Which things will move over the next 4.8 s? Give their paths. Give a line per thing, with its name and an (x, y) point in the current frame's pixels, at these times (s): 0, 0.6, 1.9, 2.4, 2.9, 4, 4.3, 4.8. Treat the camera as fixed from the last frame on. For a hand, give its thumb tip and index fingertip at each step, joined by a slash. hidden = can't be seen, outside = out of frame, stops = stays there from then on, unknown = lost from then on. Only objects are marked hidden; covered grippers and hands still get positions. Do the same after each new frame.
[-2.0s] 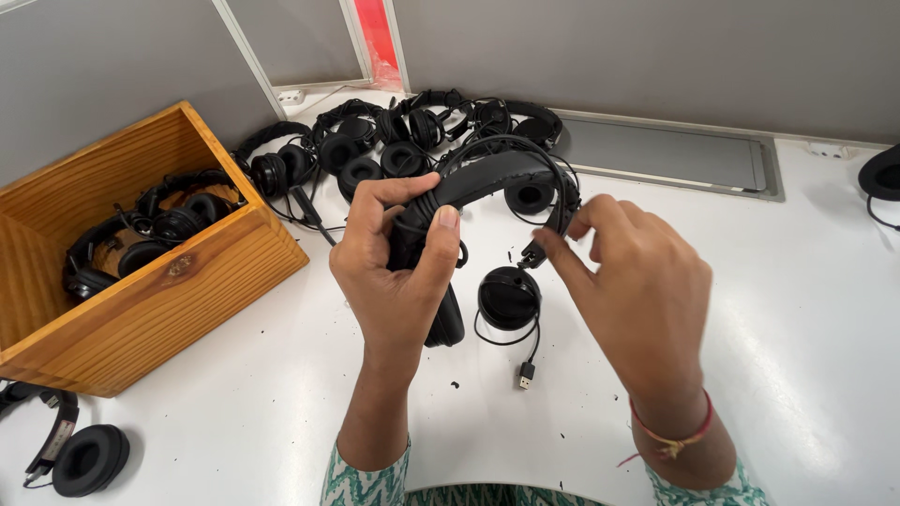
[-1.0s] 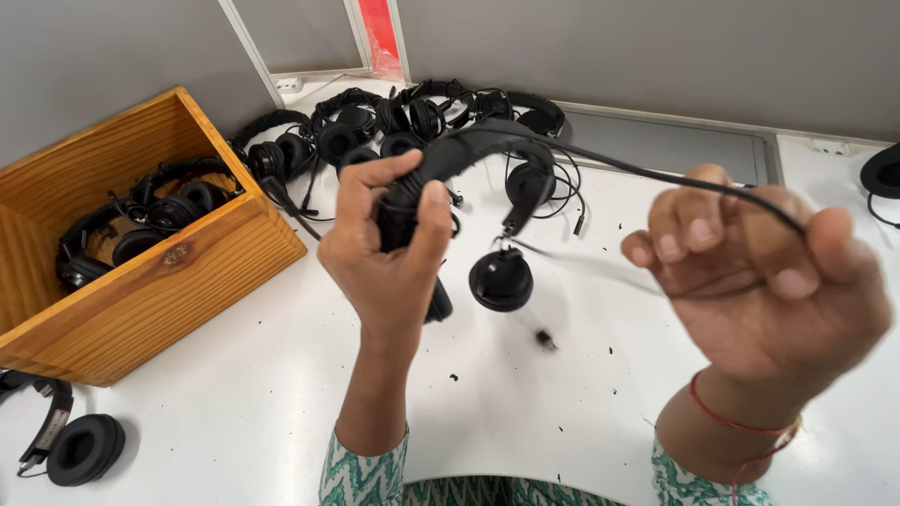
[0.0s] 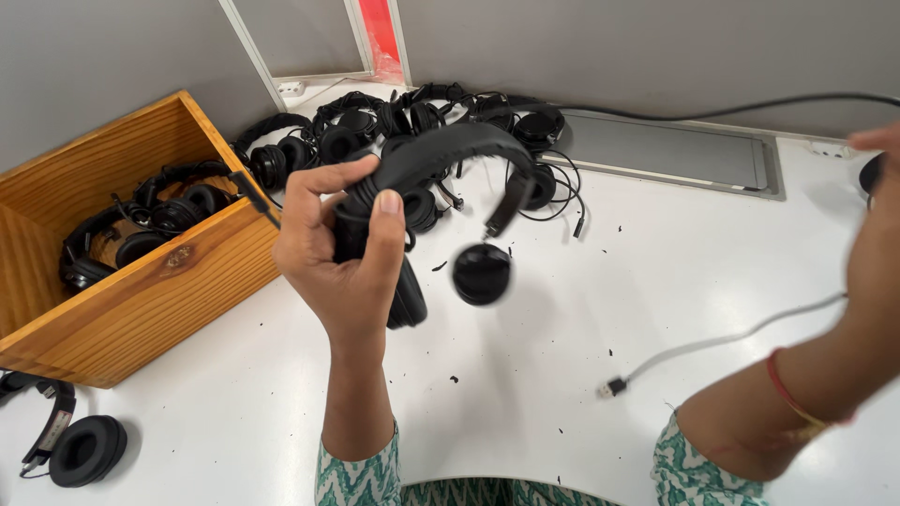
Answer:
black headset with USB cable: (419, 157) (451, 167) (549, 258) (571, 276) (552, 251) (497, 196) (509, 193) (537, 249)
left hand: (385, 191)/(366, 173) (418, 204)/(399, 178) (562, 286)/(534, 233) (561, 286)/(549, 251) (542, 266)/(527, 230) (484, 223)/(451, 189) (500, 222)/(467, 187) (557, 269)/(529, 218)
right hand: (844, 182)/(854, 176) (628, 211)/(616, 196) (579, 262)/(577, 259) (572, 238)/(583, 218) (619, 195)/(630, 184) (510, 271)/(497, 232) (533, 273)/(533, 245) (563, 239)/(570, 228)

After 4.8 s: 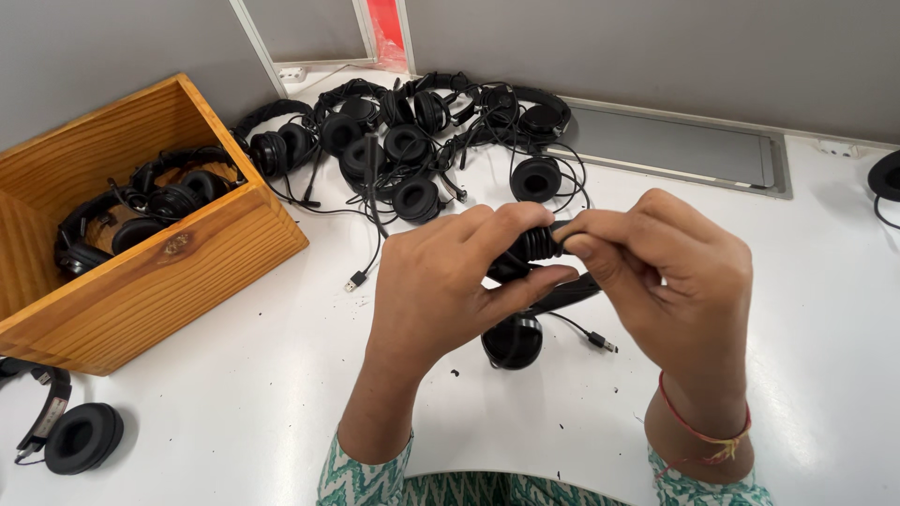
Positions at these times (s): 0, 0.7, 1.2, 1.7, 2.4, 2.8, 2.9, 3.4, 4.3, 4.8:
black headset with USB cable: (546, 243) (582, 264) (508, 191) (479, 165) (492, 177) (505, 186) (500, 185) (456, 175) (467, 174) (478, 172)
left hand: (566, 264)/(538, 211) (559, 274)/(562, 237) (488, 210)/(473, 176) (462, 194)/(438, 163) (476, 205)/(453, 172) (495, 215)/(466, 177) (491, 217)/(461, 179) (437, 211)/(413, 184) (437, 208)/(418, 179) (455, 214)/(430, 182)
right hand: (573, 233)/(580, 222) (567, 213)/(579, 209) (631, 201)/(647, 203) (517, 251)/(526, 214) (493, 235)/(480, 223) (488, 221)/(450, 222) (461, 239)/(425, 238) (442, 285)/(432, 270) (668, 158)/(695, 99) (559, 260)/(551, 203)

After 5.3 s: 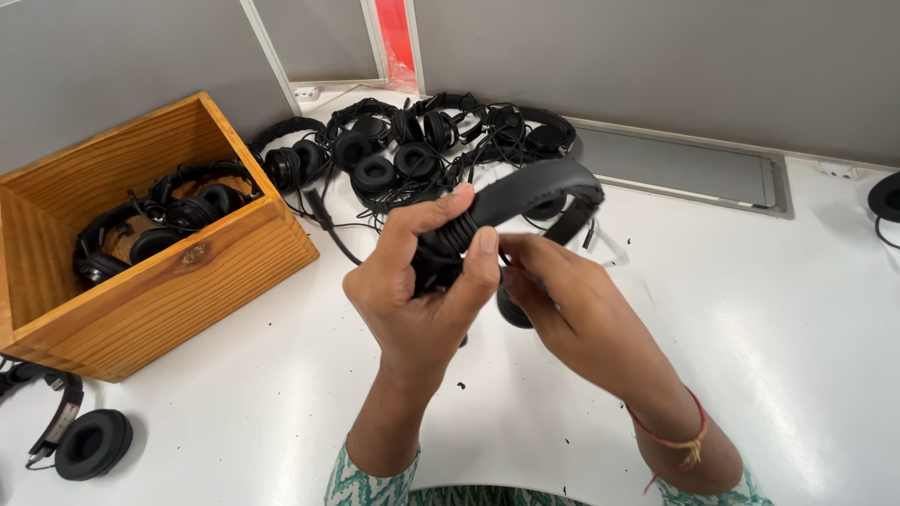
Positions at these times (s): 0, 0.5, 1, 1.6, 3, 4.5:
black headset with USB cable: (501, 200) (543, 221) (551, 259) (592, 287) (524, 219) (507, 210)
left hand: (487, 229)/(461, 197) (540, 243)/(518, 202) (572, 275)/(540, 246) (580, 298)/(568, 261) (514, 234)/(492, 203) (496, 234)/(466, 203)
right hand: (510, 276)/(501, 254) (574, 253)/(574, 248) (580, 241)/(582, 242) (588, 217)/(596, 215) (524, 277)/(515, 244) (525, 297)/(529, 214)

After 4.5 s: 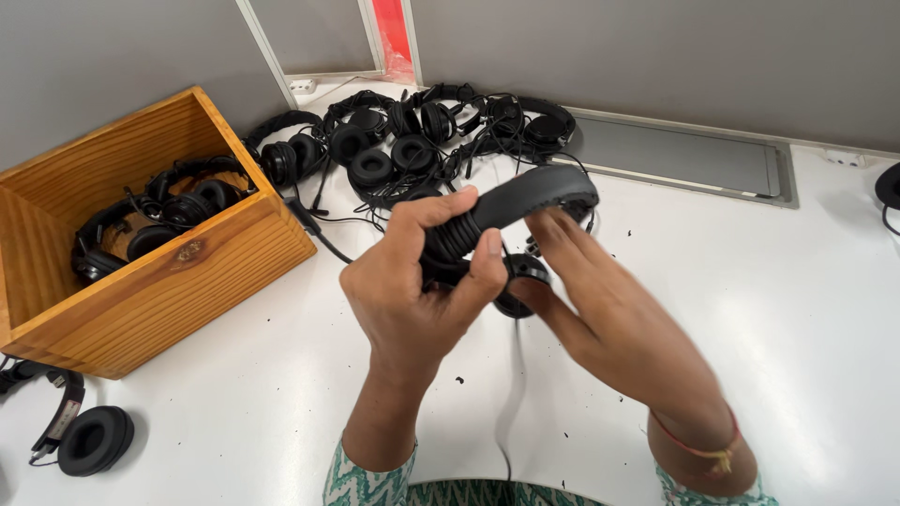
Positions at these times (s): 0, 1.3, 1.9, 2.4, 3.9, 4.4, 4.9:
black headset with USB cable: (503, 204) (562, 270) (569, 270) (569, 275) (516, 194) (517, 197) (579, 256)
left hand: (493, 228)/(462, 197) (572, 295)/(540, 246) (565, 281)/(539, 256) (554, 279)/(546, 248) (505, 211)/(483, 173) (519, 215)/(490, 174) (588, 278)/(563, 222)
right hand: (523, 292)/(526, 208) (584, 246)/(593, 224) (571, 210)/(569, 191) (563, 207)/(556, 185) (528, 282)/(527, 259) (581, 283)/(593, 268) (642, 237)/(645, 232)

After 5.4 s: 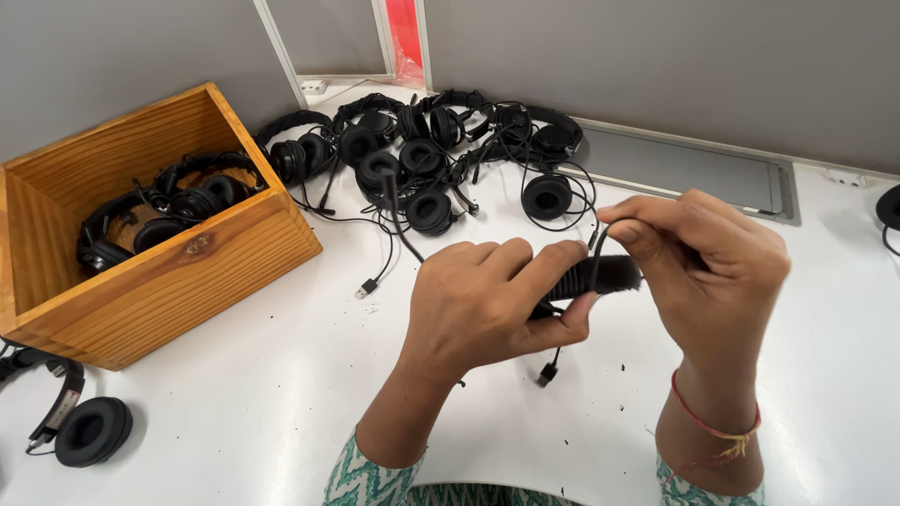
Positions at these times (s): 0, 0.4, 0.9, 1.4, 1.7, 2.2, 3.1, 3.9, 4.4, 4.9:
black headset with USB cable: (593, 275) (590, 281) (548, 226) (514, 197) (521, 201) (550, 224) (575, 284) (510, 203) stops
left hand: (584, 286)/(569, 254) (594, 289)/(570, 253) (549, 237)/(529, 207) (506, 209)/(485, 186) (515, 215)/(493, 186) (555, 251)/(523, 198) (574, 288)/(566, 247) (507, 221)/(491, 194) (495, 219)/(479, 195) (493, 219)/(479, 193)
right hand: (608, 219)/(617, 206) (598, 221)/(599, 217) (632, 212)/(644, 196) (532, 261)/(536, 195) (517, 270)/(510, 208) (575, 263)/(568, 260) (590, 252)/(603, 241) (626, 232)/(629, 217) (605, 242)/(607, 207) (606, 209)/(600, 189)

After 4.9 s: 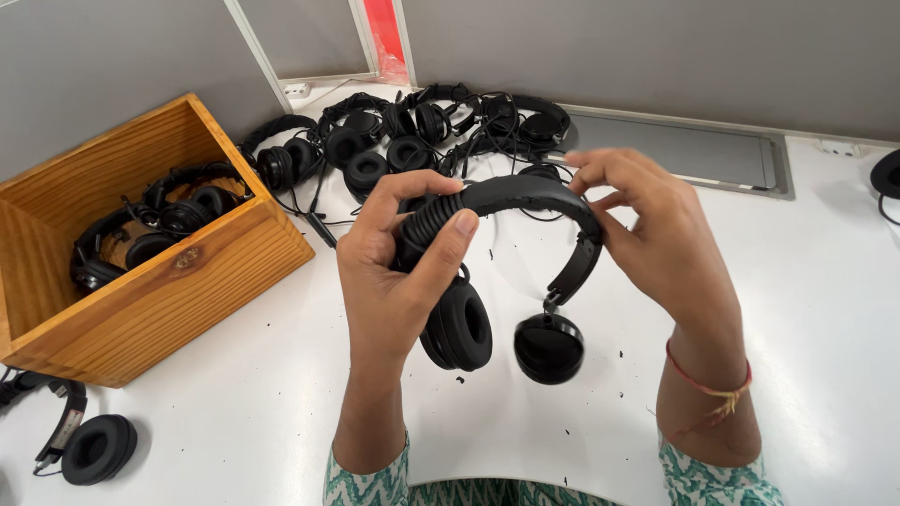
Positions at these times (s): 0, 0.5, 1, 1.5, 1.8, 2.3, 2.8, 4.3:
black headset with USB cable: (484, 195) (492, 197) (494, 194) (542, 228) (551, 253) (572, 270) (555, 257) (509, 201)
left hand: (468, 215)/(452, 189) (484, 219)/(464, 190) (489, 222)/(464, 187) (548, 263)/(522, 194) (560, 270)/(532, 226) (568, 290)/(559, 249) (550, 273)/(538, 225) (512, 223)/(486, 174)
right hand: (586, 196)/(578, 177) (538, 257)/(533, 208) (520, 262)/(506, 228) (577, 259)/(569, 249) (582, 246)/(585, 238) (574, 232)/(580, 217) (593, 206)/(594, 190) (536, 254)/(534, 241)

